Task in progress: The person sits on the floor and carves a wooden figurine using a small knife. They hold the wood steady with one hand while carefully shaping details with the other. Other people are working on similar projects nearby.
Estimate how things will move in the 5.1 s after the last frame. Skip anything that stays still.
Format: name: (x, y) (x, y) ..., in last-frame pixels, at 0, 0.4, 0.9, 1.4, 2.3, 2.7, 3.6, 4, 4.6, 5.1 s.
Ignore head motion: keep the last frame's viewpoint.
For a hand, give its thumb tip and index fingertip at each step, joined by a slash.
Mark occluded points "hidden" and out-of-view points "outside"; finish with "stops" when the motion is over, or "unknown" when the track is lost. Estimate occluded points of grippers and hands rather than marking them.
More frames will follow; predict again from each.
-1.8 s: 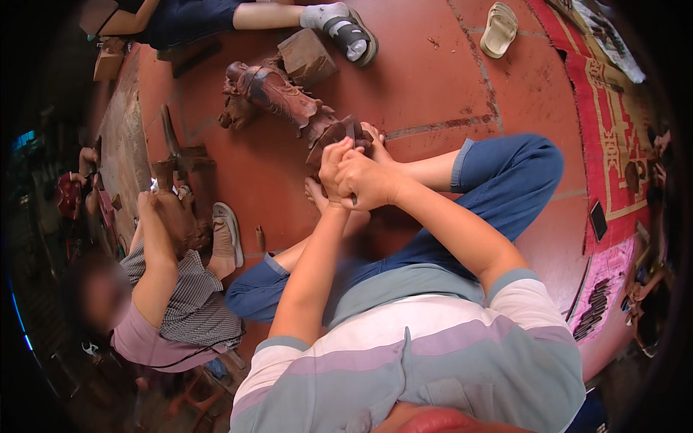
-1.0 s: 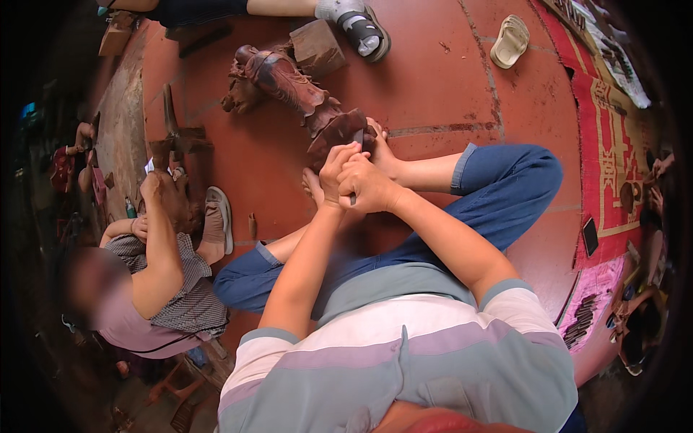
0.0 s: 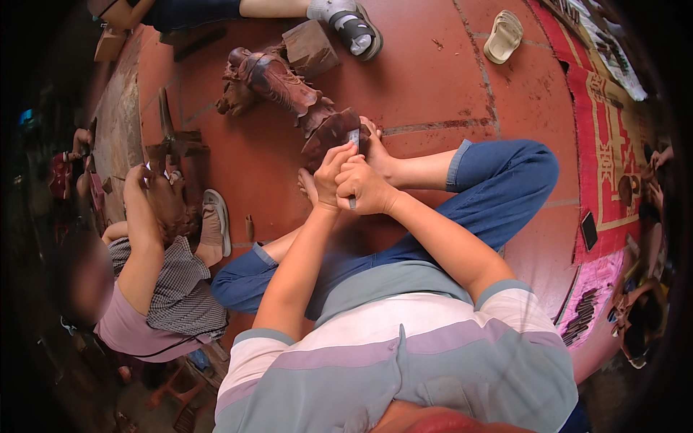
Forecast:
small flat metal carving knife: (353, 165) (352, 162) (352, 166) (352, 167) (343, 153) (347, 156) (350, 160) (342, 157) (344, 162) (354, 161)
left hand: (356, 157)/(352, 145) (352, 151)/(353, 140) (357, 159)/(352, 147) (352, 160)/(353, 147) (346, 148)/(344, 134) (348, 150)/(346, 138) (348, 154)/(349, 141) (347, 152)/(346, 140) (345, 152)/(346, 143) (355, 154)/(352, 143)
right hand: (340, 195)/(348, 196) (339, 190)/(347, 191) (342, 200)/(349, 201) (343, 199)/(349, 199) (334, 185)/(340, 183) (338, 192)/(345, 191) (339, 190)/(343, 186) (337, 191)/(338, 188) (335, 191)/(339, 189) (344, 195)/(349, 194)

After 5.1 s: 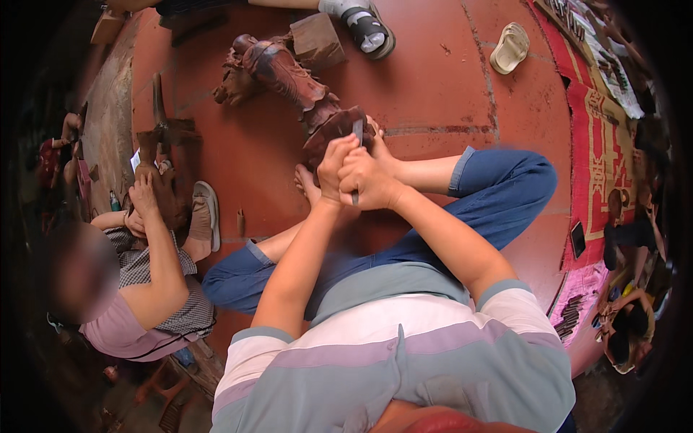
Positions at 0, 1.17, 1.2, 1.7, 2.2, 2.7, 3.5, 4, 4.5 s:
small flat metal carving knife: (357, 160) (342, 155) (334, 152) (340, 149) (346, 165) (379, 191) (355, 169) stops
left hand: (358, 153)/(356, 142) (344, 156)/(341, 137) (342, 153)/(339, 133) (337, 154)/(334, 140) (354, 163)/(355, 147) (370, 184)/(369, 174) (358, 152)/(354, 138) (358, 159)/(354, 147) (357, 156)/(352, 143)
right hand: (345, 194)/(351, 193) (328, 188)/(333, 186) (325, 185)/(331, 183) (329, 189)/(335, 185) (333, 199)/(342, 199) (374, 203)/(371, 190) (343, 179)/(348, 165) (346, 184)/(348, 171) (340, 182)/(345, 170)

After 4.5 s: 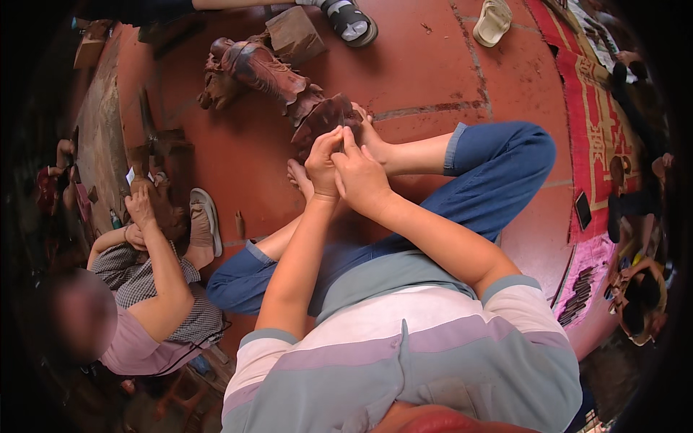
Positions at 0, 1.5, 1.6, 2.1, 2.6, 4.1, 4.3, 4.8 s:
small flat metal carving knife: (343, 160) (334, 153) (339, 152) (351, 159) (353, 139) (414, 97) (416, 99) (422, 99)
left hand: (348, 143)/(342, 130) (343, 150)/(340, 133) (344, 145)/(343, 128) (352, 146)/(350, 133) (355, 135)/(352, 119) (353, 204)/(322, 171) (346, 194)/(313, 173) (92, 369)/(86, 338)
right hand: (333, 171)/(338, 158) (334, 175)/(338, 167) (335, 168)/(335, 154) (343, 168)/(342, 149) (345, 154)/(341, 136) (412, 88)/(407, 88) (414, 90)/(408, 91) (403, 96)/(398, 95)

